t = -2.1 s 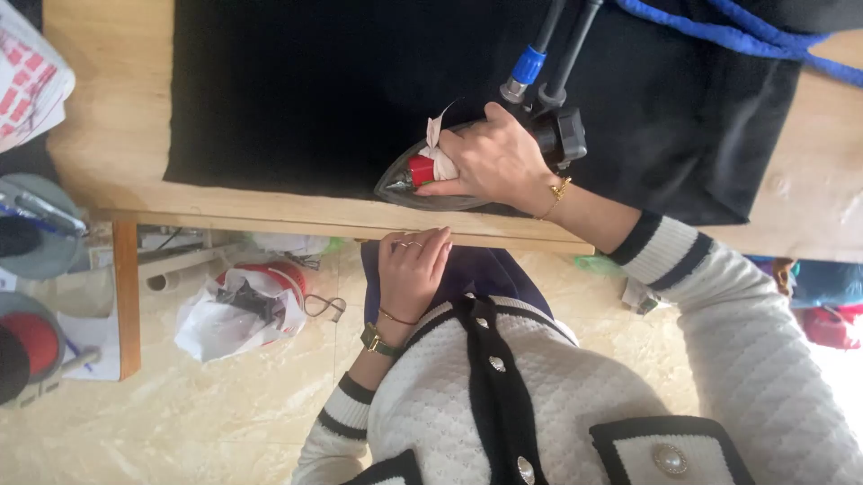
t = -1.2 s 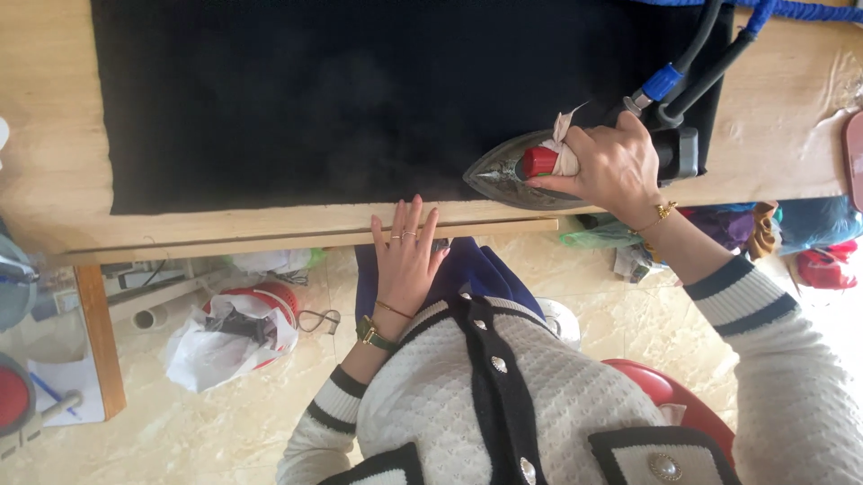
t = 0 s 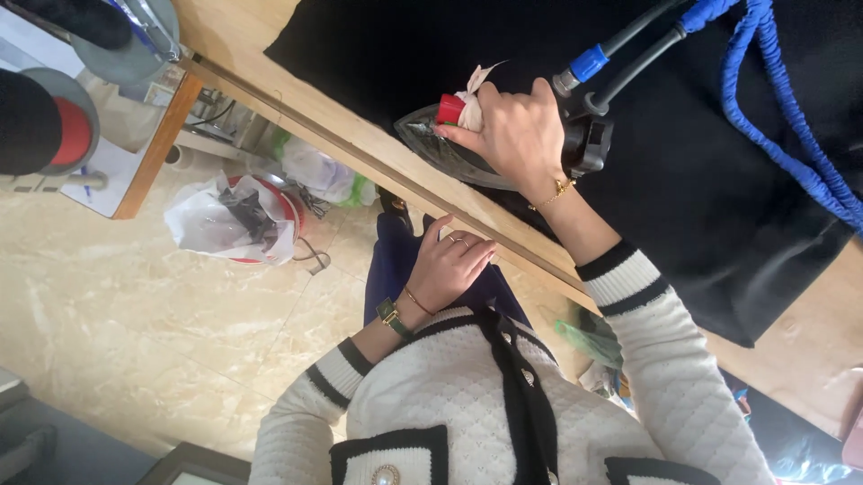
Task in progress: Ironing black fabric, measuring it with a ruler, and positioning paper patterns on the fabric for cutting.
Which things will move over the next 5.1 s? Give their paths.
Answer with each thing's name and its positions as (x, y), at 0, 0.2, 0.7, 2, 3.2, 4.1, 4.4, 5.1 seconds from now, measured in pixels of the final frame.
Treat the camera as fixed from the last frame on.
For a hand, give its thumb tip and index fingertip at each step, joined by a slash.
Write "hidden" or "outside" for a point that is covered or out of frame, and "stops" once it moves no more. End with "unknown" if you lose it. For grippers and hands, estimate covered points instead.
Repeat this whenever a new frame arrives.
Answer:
steam iron with blue hose: (499, 139) (500, 133) (474, 79) (455, 95) (587, 198) (649, 188) (670, 185) (708, 81)
left hand: (490, 248)/(494, 245) (494, 249)/(494, 249) (444, 244)/(447, 237) (441, 225)/(443, 214) (457, 199)/(466, 187) (468, 209)/(483, 189) (485, 217)/(498, 202) (564, 187)/(589, 142)
right hand: (434, 131)/(497, 119) (434, 126)/(496, 112) (404, 54)/(470, 34) (397, 91)/(443, 58) (540, 179)/(591, 185) unknown

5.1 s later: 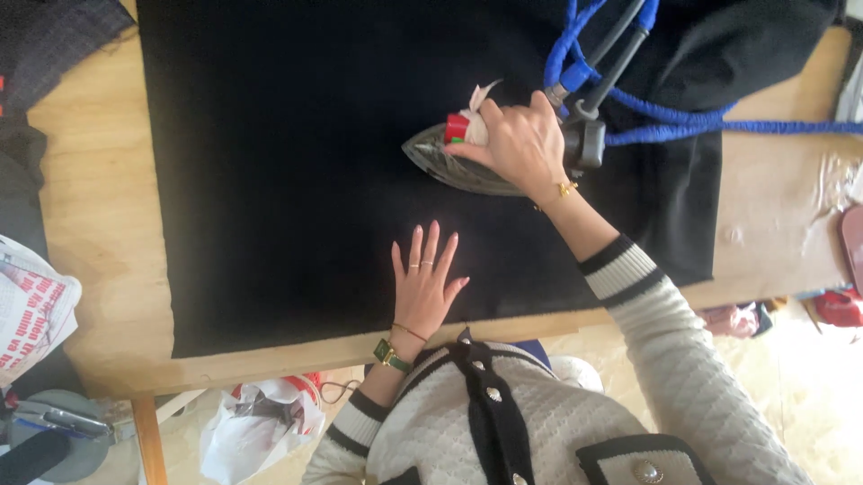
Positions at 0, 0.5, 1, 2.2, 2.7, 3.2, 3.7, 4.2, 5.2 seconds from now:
steam iron with blue hose: (502, 150) outside outside (490, 10) outside outside (520, 94) (543, 215) (525, 67)
left hand: (467, 277)/(458, 235) (464, 258)/(448, 212) (464, 254)/(447, 209) (465, 257)/(447, 212) (467, 257)/(448, 211) (468, 259)/(448, 213) (468, 288)/(469, 249) (465, 311)/(476, 278) (474, 326)/(471, 294)
right hand: (447, 150)/(488, 121) outside outside outside unknown

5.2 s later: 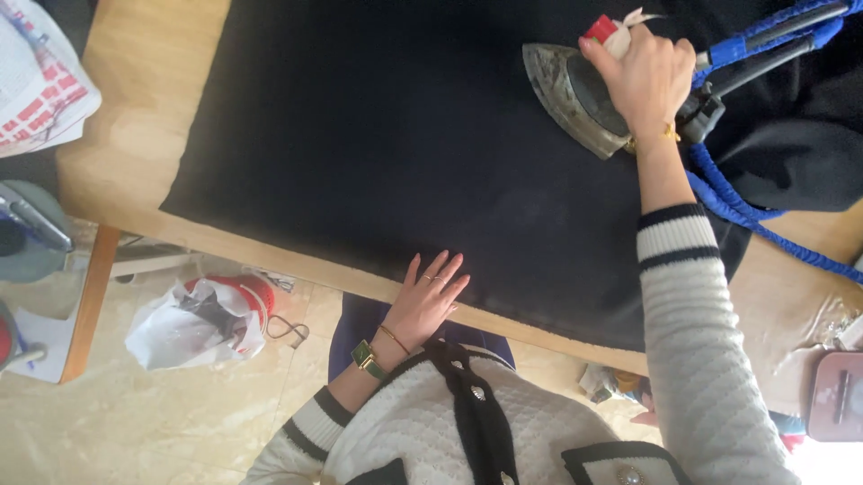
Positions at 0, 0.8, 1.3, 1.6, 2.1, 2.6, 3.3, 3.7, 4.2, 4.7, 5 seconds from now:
steam iron with blue hose: (614, 89) (443, 153) (437, 77) (437, 78) (437, 78) (436, 77) (440, 16) (409, 42) (346, 101) (351, 18) (344, 29)
left hand: (456, 310)/(468, 278) (398, 265)/(410, 243) (361, 245)/(366, 222) (365, 240)/(374, 220) (367, 240)/(379, 219) (365, 241)/(379, 220) (363, 239)/(370, 215) (364, 238)/(364, 216) (373, 242)/(381, 219) (361, 236)/(360, 215) (346, 235)/(345, 212)
right hand: (579, 39)/(632, 58) (397, 147)/(442, 136) (390, 55)/(445, 56) (394, 59)/(442, 51) (397, 61)/(438, 52) (394, 60)/(437, 49) outside (361, 11)/(416, 10) (297, 97)/(341, 83) outside outside

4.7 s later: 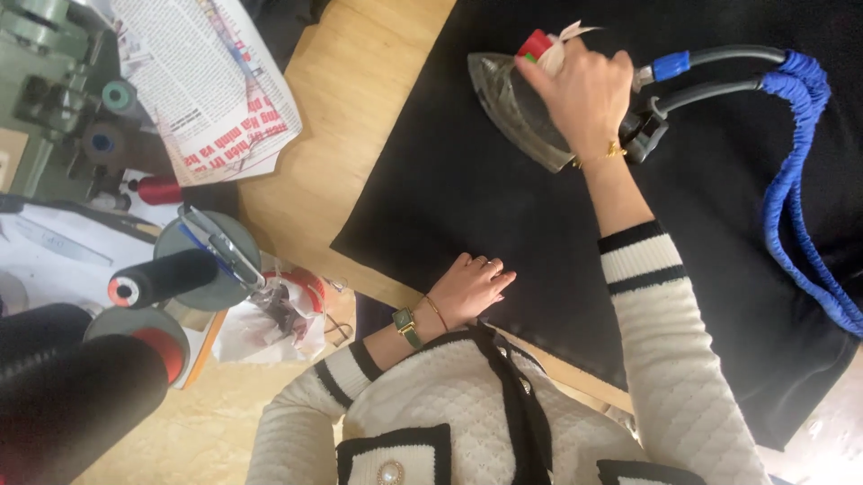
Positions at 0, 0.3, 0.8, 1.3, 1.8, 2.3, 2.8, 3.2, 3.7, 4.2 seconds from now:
steam iron with blue hose: (560, 104) (553, 115) (473, 233) (455, 204) (465, 187) (486, 145) (491, 159) (520, 241) (519, 142) (513, 110)
left hand: (500, 295)/(505, 277) (485, 292)/(492, 272) (445, 307)/(447, 283) (444, 307)/(447, 282) (443, 307)/(447, 283) (444, 306)/(446, 281) (444, 305)/(449, 280) (449, 289)/(449, 270) (459, 243)/(440, 198) (458, 235)/(436, 191)
right hand: (514, 58)/(570, 69) (503, 77)/(562, 81) (419, 232)/(467, 218) (404, 195)/(447, 188) (416, 177)/(460, 165) (428, 117)/(487, 122) (435, 136)/(492, 135) (472, 238)/(516, 224) (467, 125)/(514, 115) (457, 81)/(516, 88)

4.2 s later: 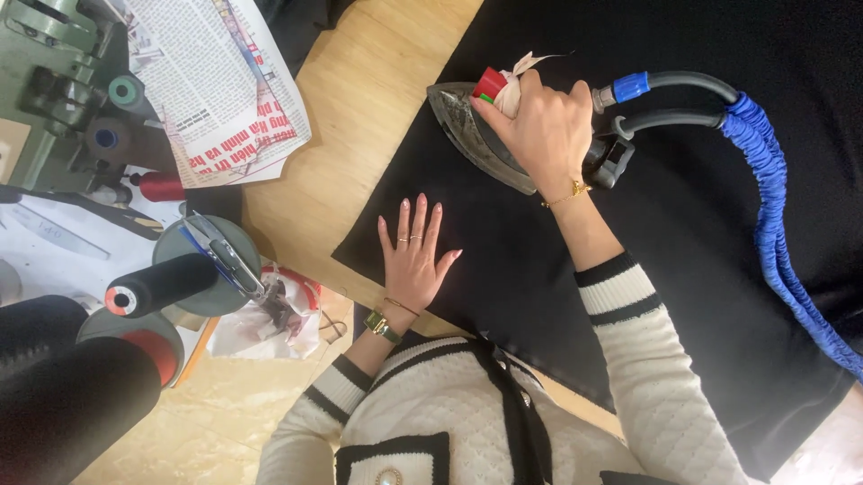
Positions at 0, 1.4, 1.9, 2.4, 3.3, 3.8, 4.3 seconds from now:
steam iron with blue hose: (526, 132) (704, 9) outside outside outside outside (736, 23)
left hand: (461, 250)/(441, 204) (499, 158)/(492, 108) stops
right hand: (471, 99)/(530, 110) outside unknown

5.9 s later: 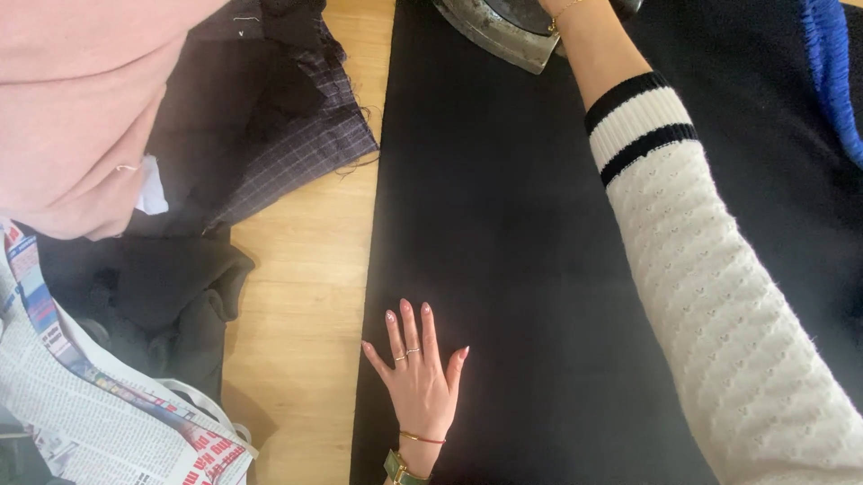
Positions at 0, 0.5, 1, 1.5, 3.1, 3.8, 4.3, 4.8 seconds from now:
steam iron with blue hose: hidden hidden (579, 91) (607, 282) hidden (687, 447) (754, 369) (812, 302)
left hand: (467, 347)/(427, 305) (466, 344)/(425, 303) (464, 350)/(425, 310) (455, 359)/(417, 321) (475, 425)/(437, 390) (478, 426)/(443, 391) (527, 454)/(492, 419) outside/(661, 471)

